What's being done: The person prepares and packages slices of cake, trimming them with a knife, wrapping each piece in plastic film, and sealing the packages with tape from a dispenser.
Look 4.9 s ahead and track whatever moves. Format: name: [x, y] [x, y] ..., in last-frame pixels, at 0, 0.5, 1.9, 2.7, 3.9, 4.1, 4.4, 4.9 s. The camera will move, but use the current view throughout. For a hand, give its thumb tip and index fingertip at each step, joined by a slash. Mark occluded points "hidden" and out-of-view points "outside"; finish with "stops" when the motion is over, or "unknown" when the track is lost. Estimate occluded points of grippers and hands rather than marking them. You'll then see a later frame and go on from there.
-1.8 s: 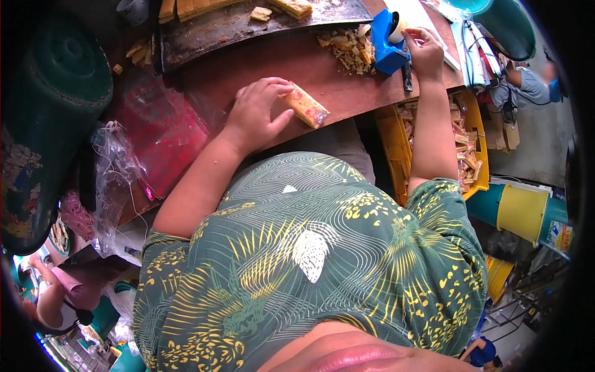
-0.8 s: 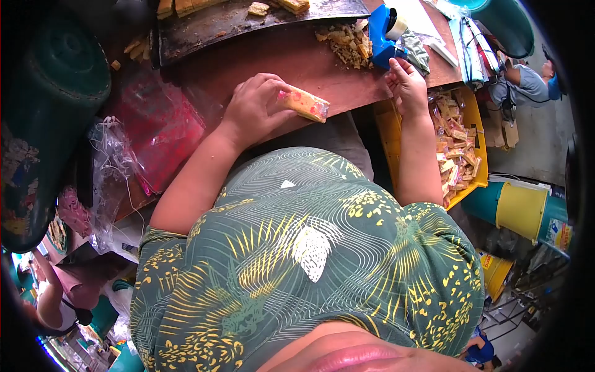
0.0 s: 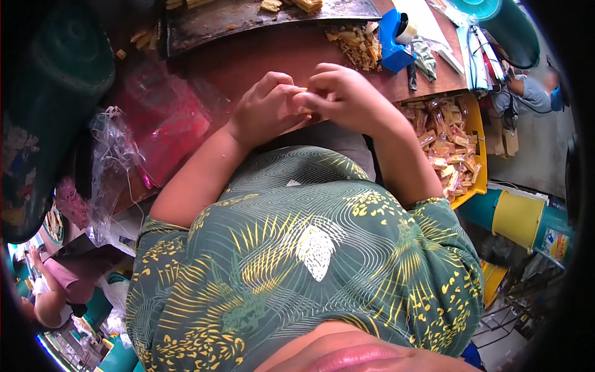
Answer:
yellow cake slice: [307, 4] [307, 4] [307, 4] [307, 4] [360, 45] [356, 45] stops
clear plastic film with red print: hidden hidden hidden hidden hidden hidden [168, 100] [219, 54]
left hand: [310, 117]/[303, 93] [308, 117]/[299, 92] [205, 80]/[197, 70] [177, 103]/[165, 107] [174, 106]/[172, 110] [172, 112]/[168, 112] [165, 111]/[165, 112] [258, 98]/[260, 90]
right hand: [304, 99]/[312, 93] [339, 103]/[345, 89] unknown

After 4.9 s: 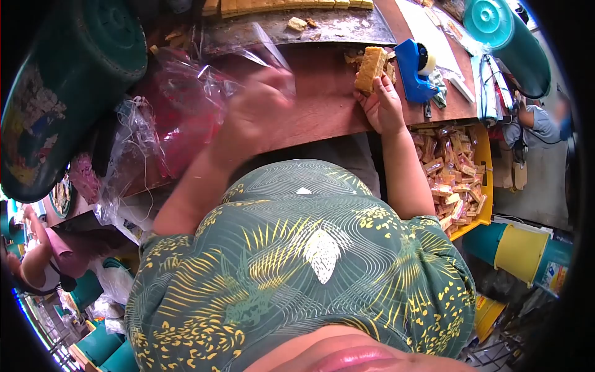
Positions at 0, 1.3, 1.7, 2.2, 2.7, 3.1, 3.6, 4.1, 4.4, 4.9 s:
yellow cake slice: [370, 69] [300, 84] [285, 93] [287, 96] [296, 112] stops
clear plastic film with red print: [249, 63] [285, 110] [284, 111] [287, 109] [295, 107] [302, 103] [300, 109] stops
left hand: [279, 107]/[282, 100] [273, 137]/[257, 89] [270, 139]/[254, 89] [270, 132]/[252, 84] [280, 81]/[268, 72] [287, 102]/[297, 73] [283, 109]/[290, 78] [268, 108]/[274, 105] [264, 108]/[262, 102] [264, 125]/[267, 120]
right hand: [378, 79]/[371, 65] [308, 93]/[304, 77] [299, 102]/[290, 78] [306, 114]/[302, 88] [323, 154]/[319, 150] [312, 101]/[317, 91] [311, 109]/[315, 101] [319, 107]/[317, 103] [326, 108]/[329, 103] [329, 124]/[323, 117]

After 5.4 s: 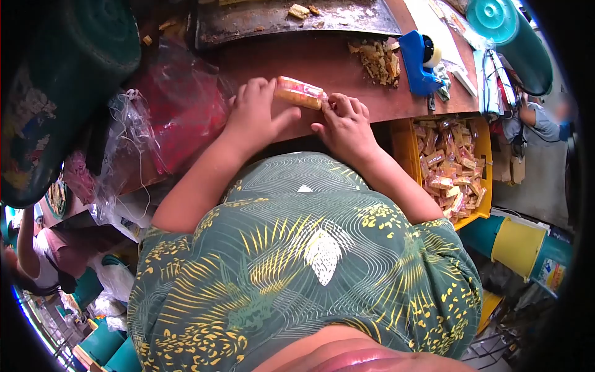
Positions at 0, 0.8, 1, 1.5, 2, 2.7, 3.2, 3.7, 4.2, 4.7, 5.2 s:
yellow cake slice: [299, 93] [318, 100] [318, 100] [317, 100] [317, 101] [325, 105] [324, 107] [319, 106] outside hidden hidden
clear plastic film with red print: [300, 93] [317, 100] [318, 100] [316, 100] [316, 101] [325, 106] [324, 107] [317, 107] [430, 1] hidden hidden
left hand: [283, 96]/[276, 83] [320, 122]/[314, 76] [320, 121]/[316, 77] [315, 115]/[314, 79] [313, 114]/[314, 79] [305, 107]/[313, 90] [313, 117]/[316, 96] [317, 122]/[312, 97] [252, 86]/[240, 67] [201, 101]/[188, 101] [197, 95]/[192, 96]
right hand: [316, 125]/[323, 97] [395, 90]/[416, 76] [419, 81]/[438, 80] [430, 59]/[427, 66] [355, 106]/[356, 103] [437, 65]/[435, 71] [425, 85]/[424, 90] [319, 107]/[339, 107] [433, 31]/[438, 28] outside outside

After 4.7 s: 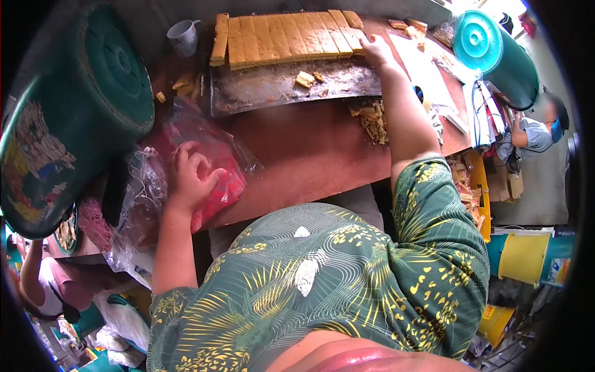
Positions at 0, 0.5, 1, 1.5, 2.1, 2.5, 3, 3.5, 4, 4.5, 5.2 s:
yellow cake slice: [361, 39] [374, 29] [403, 101] [324, 143] [301, 156] [309, 168] [308, 168] [312, 164] [307, 166] stops
clear plastic film with red print: [212, 156] [214, 158] [251, 142] [298, 153] [297, 164] [302, 167] [314, 157] [319, 163] [308, 161] stops
left hand: [216, 168]/[204, 167] [212, 162]/[207, 162] [282, 152]/[286, 150] [285, 184]/[269, 146] [285, 181]/[268, 147] [289, 132]/[277, 120] [312, 167]/[321, 140] [301, 167]/[308, 139] [283, 168]/[288, 163] [276, 168]/[269, 164] [283, 172]/[280, 157]
right hand: [358, 36]/[372, 33] [372, 33]/[389, 25] [413, 102]/[399, 94] [332, 153]/[326, 133] [308, 183]/[304, 164] [328, 210]/[324, 205] [327, 162]/[326, 151] [326, 164]/[329, 156] [326, 160]/[323, 157] [335, 160]/[338, 155] [328, 173]/[329, 164]

